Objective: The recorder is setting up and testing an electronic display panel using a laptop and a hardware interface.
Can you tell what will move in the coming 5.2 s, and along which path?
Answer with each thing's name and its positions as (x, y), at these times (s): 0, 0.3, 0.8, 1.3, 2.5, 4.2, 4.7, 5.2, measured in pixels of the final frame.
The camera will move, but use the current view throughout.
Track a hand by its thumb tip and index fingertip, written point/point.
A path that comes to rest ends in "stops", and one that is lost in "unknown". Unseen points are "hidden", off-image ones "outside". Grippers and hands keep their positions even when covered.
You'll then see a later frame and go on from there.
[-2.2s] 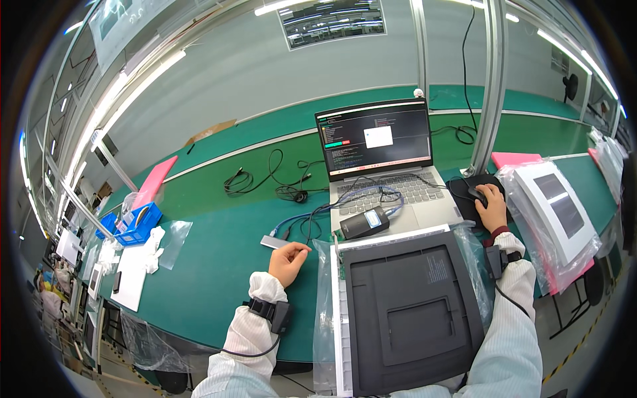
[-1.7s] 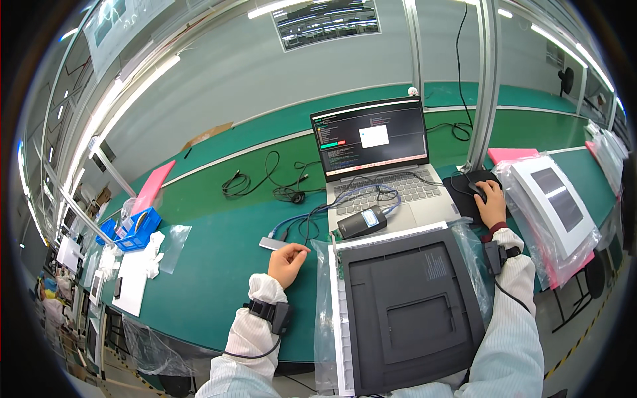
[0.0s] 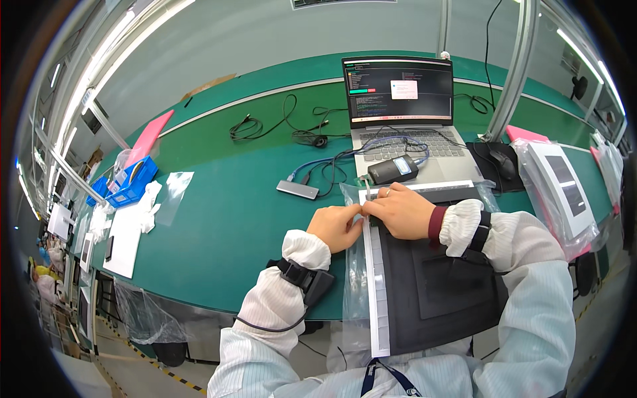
left hand: (360, 222)/(357, 216) (367, 227)/(364, 224) (374, 233)/(363, 229) (377, 233)/(365, 227) (361, 213)/(357, 213) (311, 189)/(315, 197) (311, 189)/(315, 197) (310, 187)/(312, 190)
right hand: (385, 219)/(370, 213) (384, 219)/(370, 212) (382, 225)/(368, 212) (379, 225)/(365, 212) (483, 158)/(481, 140) (497, 173)/(502, 154) stops

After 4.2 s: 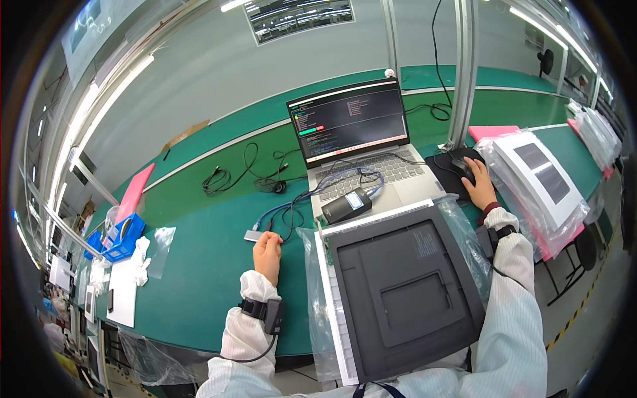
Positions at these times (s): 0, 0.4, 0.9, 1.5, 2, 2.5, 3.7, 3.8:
left hand: (274, 235)/(279, 242) (274, 235)/(279, 242) (274, 234)/(276, 236) (266, 236)/(261, 228) (271, 239)/(268, 229) (272, 237)/(274, 233) (259, 237)/(264, 231) (259, 237)/(264, 231)

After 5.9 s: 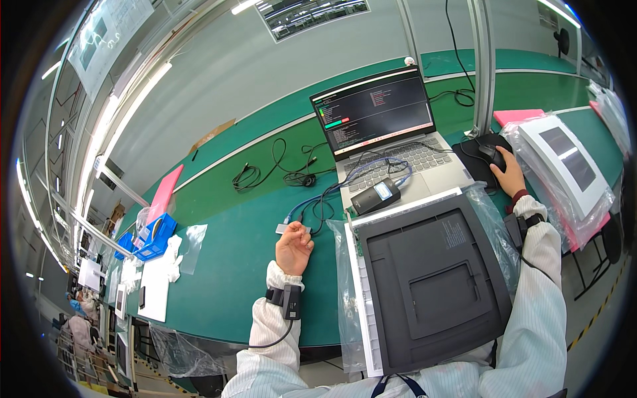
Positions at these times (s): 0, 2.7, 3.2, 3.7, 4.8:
left hand: (299, 232)/(298, 224) (321, 228)/(316, 222) (322, 228)/(318, 221) (324, 231)/(320, 222) (311, 237)/(307, 228)

